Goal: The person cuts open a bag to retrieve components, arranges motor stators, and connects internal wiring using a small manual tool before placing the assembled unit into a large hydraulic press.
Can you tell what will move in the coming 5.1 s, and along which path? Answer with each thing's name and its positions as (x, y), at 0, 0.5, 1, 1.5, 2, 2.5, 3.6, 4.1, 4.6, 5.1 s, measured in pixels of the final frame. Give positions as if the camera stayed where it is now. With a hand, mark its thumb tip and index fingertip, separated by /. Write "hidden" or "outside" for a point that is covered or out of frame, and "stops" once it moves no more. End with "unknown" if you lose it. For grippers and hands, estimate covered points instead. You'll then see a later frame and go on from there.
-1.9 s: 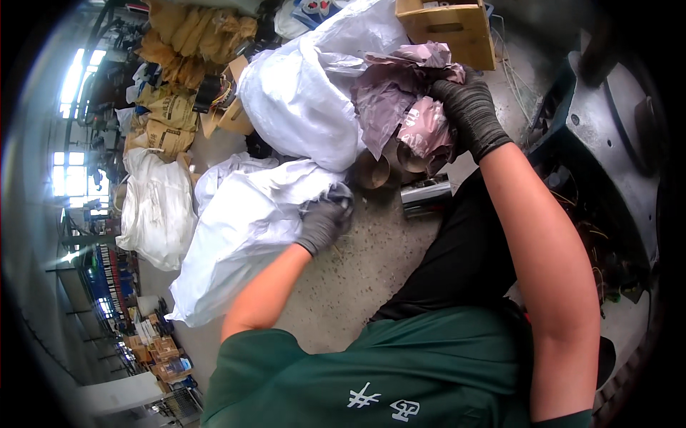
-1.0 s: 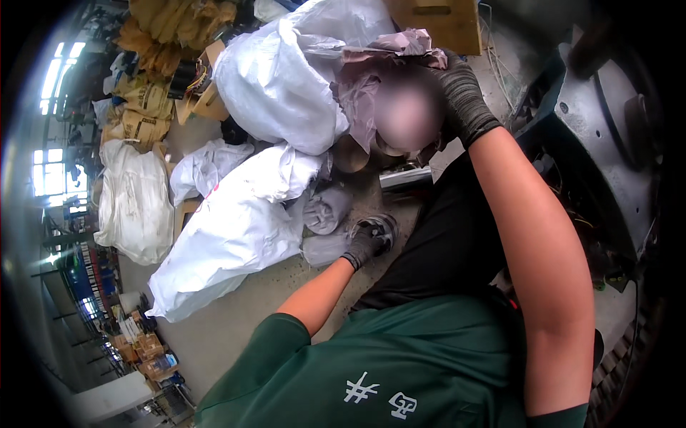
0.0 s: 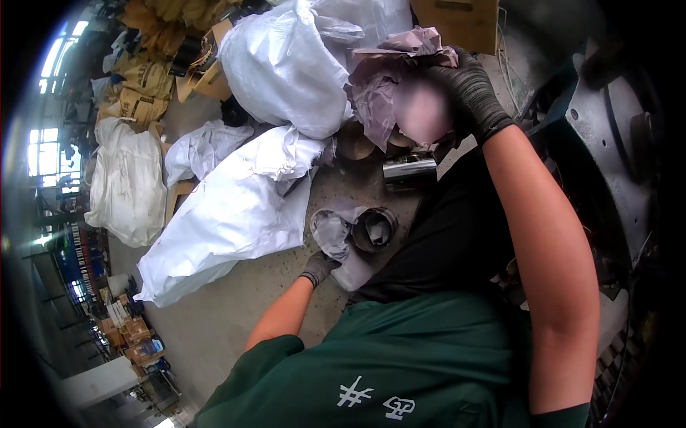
bundle of crumpled pink-grey wrapping paper: (399, 83) (397, 88) (395, 87) (406, 87) (395, 89) (396, 92) (390, 99) (393, 105) (393, 107) (386, 112)
steel sleeve: (375, 229) (375, 229) (375, 229) (375, 229) (375, 229) (375, 229) (375, 229) (375, 229) (375, 231) (353, 230)
steel sleeve: (349, 271) (334, 245) (328, 223) (330, 234) (324, 231) (328, 258) (314, 241) (309, 239) (301, 237) (301, 237)
steel sleeve: (333, 229) (371, 192) stops
left hand: (341, 264)/(336, 254) (325, 252)/(324, 248) (337, 223)/(333, 226) (293, 233)/(290, 226) (301, 232)/(306, 225) (287, 238)/(277, 231) (294, 225)/(292, 215) (315, 235)/(310, 230) (381, 229)/(381, 205) (352, 280)/(358, 270)
right hand: (423, 66)/(434, 50) (416, 73)/(424, 51) (413, 74)/(422, 54) (425, 80)/(428, 57) (414, 75)/(424, 56) (428, 78)/(422, 62) (408, 85)/(416, 60) (409, 92)/(416, 69) (408, 92)/(417, 68) (403, 97)/(411, 67)

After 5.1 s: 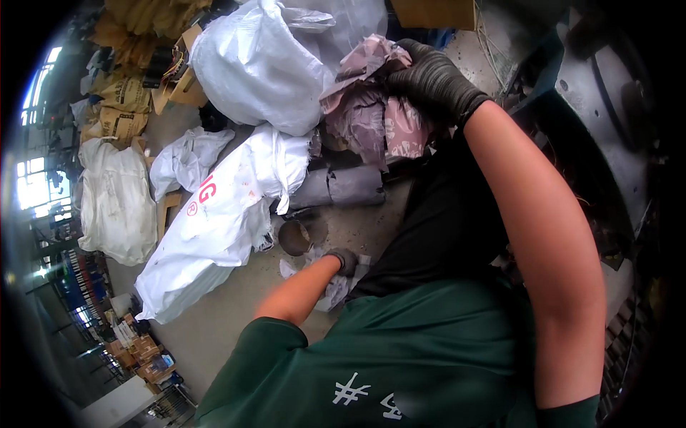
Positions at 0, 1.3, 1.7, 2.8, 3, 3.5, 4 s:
bundle of crumpled pink-grey wrapping paper: (372, 98) (413, 93) (405, 47) (381, 41) (379, 41) (382, 44) (381, 47)
steel sleeve: (356, 185) (356, 185) (361, 186) (371, 190) (371, 192) (373, 190) (381, 198)
left hand: (351, 273)/(357, 261) (401, 63)/(402, 42) (339, 144)/(330, 140) (375, 208)/(380, 188) (381, 199)/(378, 179) (389, 184)/(375, 181) (359, 196)/(353, 178)
right hand: (389, 81)/(395, 50) (416, 75)/(398, 70) (427, 32)/(425, 27) (412, 31)/(424, 24) (409, 36)/(425, 28) (407, 40)/(419, 31) (410, 27)/(417, 31)

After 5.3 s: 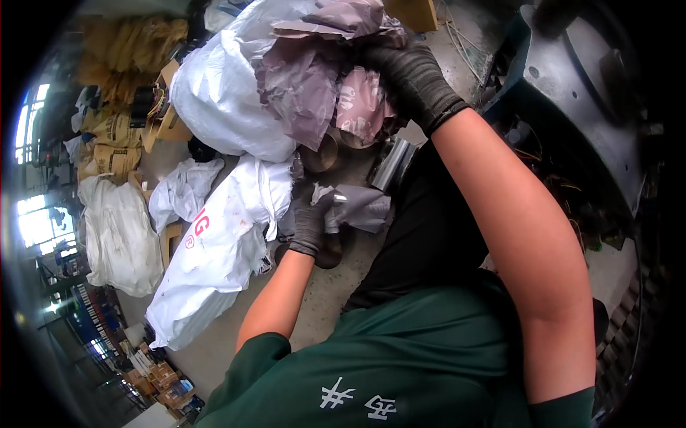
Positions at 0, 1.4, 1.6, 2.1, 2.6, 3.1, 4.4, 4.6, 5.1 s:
bundle of crumpled pink-grey wrapping paper: (325, 73) (347, 130) (319, 148) (310, 84) (310, 89) (314, 84) (311, 86) (307, 91) (322, 92)
steel sleeve: hidden hidden hidden (308, 216) (326, 201) (326, 196) stops
left hand: (330, 198)/(327, 189) (317, 124)/(328, 113) (315, 155)/(321, 147) (291, 209)/(288, 206) (343, 203)/(340, 194) (349, 190)/(339, 184) (328, 206)/(329, 189) (341, 200)/(334, 184) (301, 189)/(291, 179)
right hand: (356, 57)/(356, 48) (335, 110)/(331, 113) (327, 106)/(327, 106) (354, 51)/(355, 54) (346, 63)/(345, 60) (345, 60)/(349, 53) (345, 67)/(342, 57) (340, 70)/(338, 61) (357, 64)/(349, 58)

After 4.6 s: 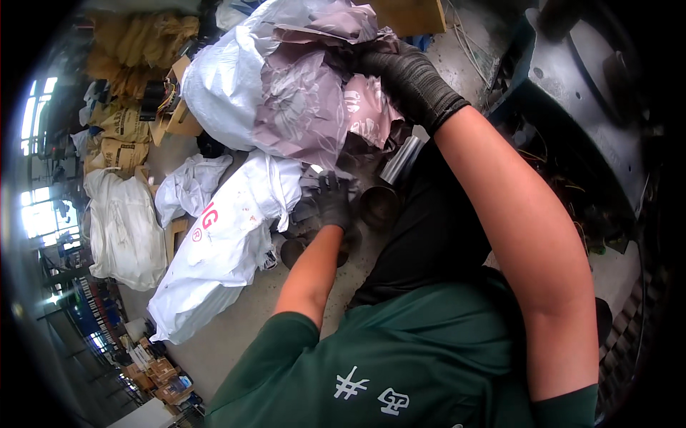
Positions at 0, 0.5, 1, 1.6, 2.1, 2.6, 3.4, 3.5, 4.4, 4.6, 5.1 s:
bundle of crumpled pink-grey wrapping paper: (325, 83) (339, 84) (355, 91) (398, 67) (389, 85) (411, 67) (431, 37) (430, 41) (382, 132) (383, 134) (278, 93)
steel sleeve: (330, 193) (333, 189) (340, 184) (348, 178) stops
large plain white woven sack: (228, 83) (228, 83) (228, 83) (228, 83) (228, 83) (228, 83) (243, 77) (249, 82) (239, 83) (254, 85) (287, 70)
left hand: (350, 196)/(344, 180) (311, 183)/(301, 173) (313, 203)/(306, 199) (318, 194)/(313, 189) (345, 97)/(365, 78) (370, 67)/(380, 59) (418, 125)/(428, 108) (430, 136)/(440, 120) (310, 148)/(306, 130) (327, 209)/(331, 176) (244, 198)/(230, 140)
right hand: (358, 64)/(356, 57) (375, 59)/(366, 54) (378, 67)/(373, 43) (400, 40)/(382, 33) (402, 53)/(396, 50) (394, 64)/(385, 52) (428, 29)/(415, 22) (427, 30)/(418, 22) (372, 113)/(361, 96) (353, 91)/(363, 73) (304, 110)/(299, 97)

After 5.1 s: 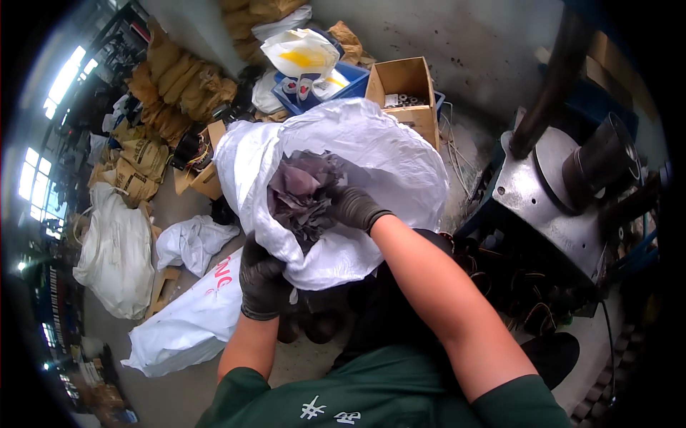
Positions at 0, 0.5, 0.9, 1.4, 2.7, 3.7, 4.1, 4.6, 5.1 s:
large plain white woven sack: (327, 187) (331, 173) (303, 164) (316, 174) (339, 178) stops
motor stator with red windings and lead wires: hidden hidden hidden hidden (512, 311) (544, 284) (600, 279) (595, 276) (594, 271)
left hand: (284, 269)/(278, 225) (332, 217)/(346, 194) (315, 161)/(308, 144) (329, 184)/(325, 169) (567, 231)/(568, 225) (563, 215)/(565, 209) (583, 295)/(593, 246) (577, 300)/(588, 243) (575, 297)/(588, 239)
right hand: (322, 211)/(318, 200) (404, 169)/(401, 164) (520, 240)/(521, 229) (594, 391)/(604, 384) (506, 310)/(514, 298) (544, 305)/(547, 287) (619, 296)/(602, 284) (611, 297)/(598, 282) (613, 289)/(594, 265)

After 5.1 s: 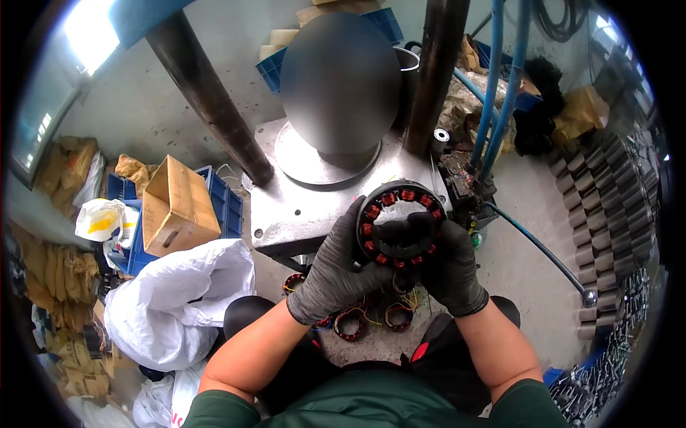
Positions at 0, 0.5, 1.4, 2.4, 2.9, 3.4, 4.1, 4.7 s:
motor stator with red windings and lead wires: (401, 226) (377, 235) (375, 236) (379, 229) (376, 220) (309, 192) (323, 190) (323, 202)
left hand: (394, 275)/(368, 201) (362, 230)/(363, 219) (358, 227)/(362, 216) (367, 240)/(365, 209) (360, 237)/(352, 202) (296, 189)/(296, 165) (315, 209)/(306, 161) (309, 212)/(313, 166)
right hand: (450, 219)/(404, 215) (397, 259)/(391, 236) (385, 265)/(386, 242) (387, 254)/(390, 242) (379, 245)/(384, 229) (354, 306)/(352, 290) (471, 247)/(477, 238) (450, 263)/(457, 257)

